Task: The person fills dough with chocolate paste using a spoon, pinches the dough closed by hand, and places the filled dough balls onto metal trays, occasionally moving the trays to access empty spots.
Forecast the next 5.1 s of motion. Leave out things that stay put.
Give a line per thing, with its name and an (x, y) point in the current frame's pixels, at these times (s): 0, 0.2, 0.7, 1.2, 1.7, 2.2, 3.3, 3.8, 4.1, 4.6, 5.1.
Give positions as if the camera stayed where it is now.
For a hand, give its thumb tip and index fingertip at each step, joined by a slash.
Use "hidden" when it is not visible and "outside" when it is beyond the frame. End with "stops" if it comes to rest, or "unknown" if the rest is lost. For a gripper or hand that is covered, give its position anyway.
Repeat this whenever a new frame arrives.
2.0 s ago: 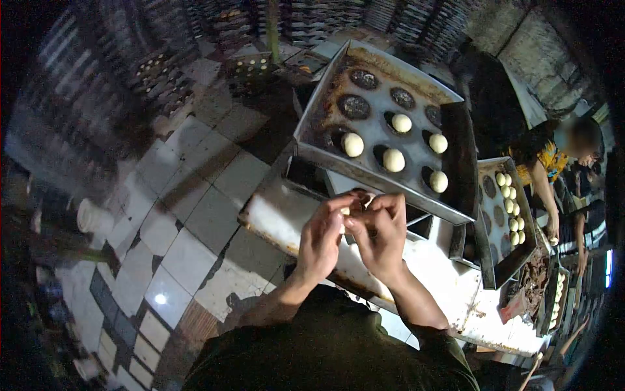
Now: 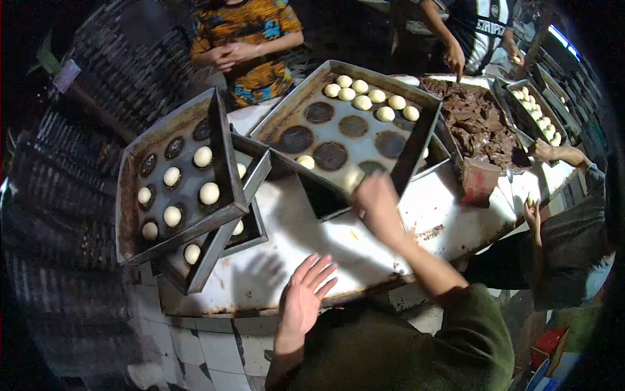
pale dough ball: (353, 180) (330, 295) (429, 317) (479, 234) (510, 194) (511, 157) (380, 348) (300, 370) (243, 335) (195, 312) (131, 300)
metal spoon: (512, 191) (512, 191) (512, 191) (513, 179) (516, 147) (504, 163) (505, 189) stops
left hand: (295, 277)/(315, 260) (334, 302)/(339, 287) (430, 339)/(431, 312) (490, 236)/(486, 221) (517, 187)/(515, 182) (512, 150)/(514, 149) (387, 357)/(376, 343) (290, 380)/(275, 369) (248, 353)/(241, 344) (194, 326)/(184, 316) (113, 305)/(109, 290)
right hand: (359, 200)/(360, 197) (350, 335)/(351, 326) (457, 264)/(440, 267) (513, 191)/(515, 188) (524, 144)/(524, 143) (520, 170)/(523, 157) (396, 355)/(392, 348) (303, 376)/(300, 369) (246, 342)/(246, 335) (196, 316)/(196, 309) (126, 304)/(126, 295)

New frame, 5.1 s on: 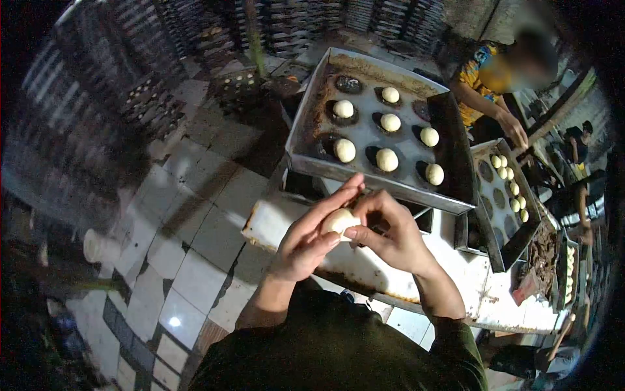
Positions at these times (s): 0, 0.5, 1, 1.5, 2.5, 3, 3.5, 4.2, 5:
pale dough ball: (340, 224) (320, 160) (355, 81) stops
pale dough ball: hidden hidden hidden hidden (495, 282) (481, 360) (516, 330) (543, 303) (543, 300)
metal spoon: (529, 303) (529, 303) (529, 303) (529, 303) (529, 303) (529, 303) (534, 297) (547, 280) (542, 296)
left hand: (342, 223)/(360, 198) (291, 130)/(320, 125) (233, 178)/(278, 159) (301, 265)/(325, 243) (475, 302)/(476, 289) (481, 361)/(487, 351) (518, 333)/(520, 319) (544, 301)/(543, 298) (545, 301)/(543, 284)
right hand: (349, 230)/(359, 218) (300, 143)/(313, 123) (347, 72)/(351, 62) (367, 62)/(372, 63) (490, 301)/(494, 297) (517, 334)/(511, 330) (536, 304)/(542, 305) (553, 285)/(553, 284) (537, 304)/(541, 299)

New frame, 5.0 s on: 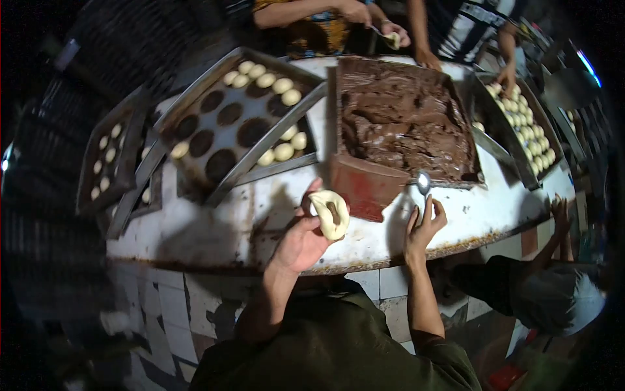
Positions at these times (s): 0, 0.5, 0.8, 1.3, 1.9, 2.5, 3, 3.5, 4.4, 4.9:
pale dough ball: (330, 214) (204, 305) (160, 328) (125, 304) (104, 255) (80, 231) (78, 207) (138, 115) (130, 120) (130, 120)
pale dough ball: (291, 97) (291, 97) (291, 97) (291, 97) (291, 97) (291, 97) (291, 97) (291, 97) (297, 93) (156, 282)
metal spoon: (425, 188) (424, 203) stops
left hand: (318, 217)/(322, 180) (195, 305)/(196, 288) (152, 327)/(153, 315) (120, 301)/(120, 295) (98, 256)/(97, 248) (71, 230)/(72, 220) (70, 205)/(74, 195) (71, 245)/(79, 237) (120, 282)/(133, 270) (152, 277)/(161, 269)
right hand: (415, 208)/(420, 194) (205, 316)/(199, 311) (154, 333)/(151, 326) (127, 312)/(126, 309) (99, 253)/(100, 249) (77, 234)/(78, 231) (73, 213)/(66, 204) (133, 113)/(138, 109) (297, 82)/(309, 79) (148, 311)/(148, 305)

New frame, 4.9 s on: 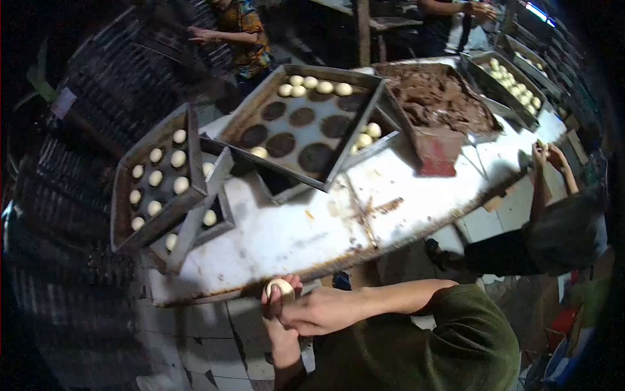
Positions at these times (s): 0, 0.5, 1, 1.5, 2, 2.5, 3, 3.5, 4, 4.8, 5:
pale dough ball: (279, 289) (396, 300) (456, 187) (480, 146) (470, 111) (445, 174) (334, 341) (243, 350) (173, 295) (107, 282) (114, 265)
metal spoon: (476, 152) (476, 152) (480, 133) (483, 118) (465, 131) (480, 153) stops
left hand: (274, 283)/(283, 272) (378, 303)/(392, 283) (464, 191)/(458, 180) (480, 145)/(475, 139) (456, 113)/(459, 108) (443, 177)/(420, 155) (330, 341)/(327, 326) (243, 351)/(232, 337) (176, 299)/(172, 287) (108, 286)/(106, 273) (107, 286)/(106, 273)
right hand: (293, 322)/(293, 313) (419, 225)/(406, 228) (477, 159)/(480, 145) (490, 112)/(490, 112) (481, 139)/(478, 121) (462, 156)/(460, 152) (352, 334)/(341, 327) (246, 345)/(242, 337) (184, 298)/(182, 290) (120, 289)/(112, 283) (104, 278)/(103, 274)

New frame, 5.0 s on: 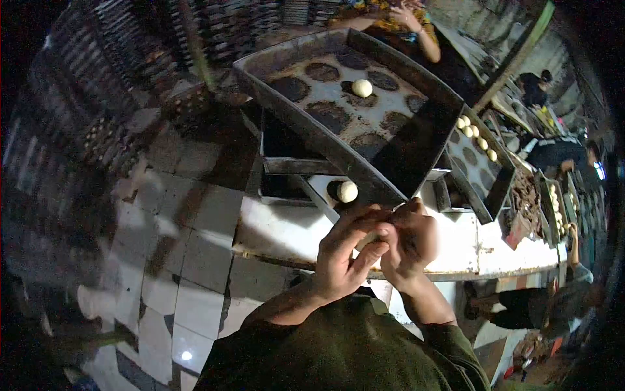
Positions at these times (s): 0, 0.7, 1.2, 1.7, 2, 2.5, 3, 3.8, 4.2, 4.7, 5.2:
pale dough ball: (374, 203) (373, 155) (380, 147) stops
pale dough ball: (492, 154) (492, 154) (492, 154) (483, 153) (475, 233) (508, 293) (514, 266) (530, 232) (541, 221) (524, 247) (491, 301)
metal spoon: (528, 244) (528, 244) (528, 244) (528, 244) (528, 244) (528, 244) (529, 234) (537, 219) (526, 231) (526, 243) (526, 243)
left hand: (383, 241)/(379, 214) (328, 251)/(367, 200) (438, 278)/(462, 260) (472, 241)/(471, 228) (479, 233)/(476, 228) (506, 284)/(508, 276) (521, 268)/(521, 260) (536, 227)/(532, 225) (544, 220)/(543, 216) (532, 245)/(524, 230) (497, 304)/(492, 288)
right hand: (373, 223)/(395, 218) (375, 147)/(371, 135) (463, 120)/(459, 117) (482, 143)/(487, 142) (486, 246)/(488, 239) (532, 267)/(530, 264) (532, 244)/(533, 243) (547, 225)/(545, 223) (535, 242)/(540, 231) (529, 240)/(526, 239) (503, 301)/(503, 296)

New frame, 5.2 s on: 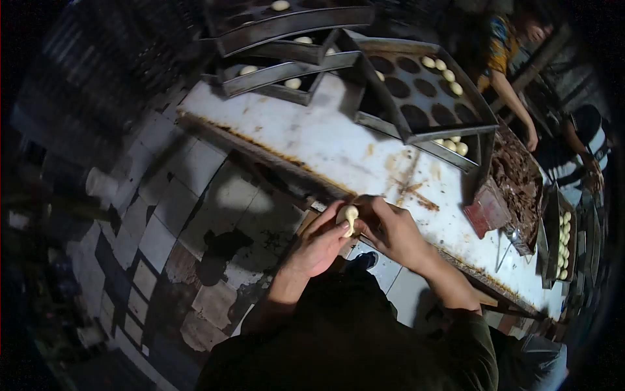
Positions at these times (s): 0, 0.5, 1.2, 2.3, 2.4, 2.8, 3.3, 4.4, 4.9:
pale dough ball: (349, 219) (254, 185) (215, 97) (164, 66) (169, 59) outside (230, 18) (241, 16) (241, 16)
pale dough ball: (456, 88) (456, 88) (456, 88) (456, 88) (456, 88) (456, 88) (456, 88) hidden (368, 243)
left hand: (346, 219)/(350, 191) (257, 183)/(256, 161) (214, 96)/(218, 90) (167, 59)/(175, 59) (167, 53)/(176, 50) (154, 40)/(181, 30) (150, 78)/(174, 68) (305, 86)/(328, 89) (384, 238)/(404, 230)
right hand: (361, 223)/(363, 212) (260, 173)/(267, 174) (223, 111)/(222, 103) (169, 55)/(171, 48) (167, 57)/(170, 48) (195, 7)/outside (230, 10)/(237, 9) (351, 91)/(352, 83) (451, 209)/(442, 201)

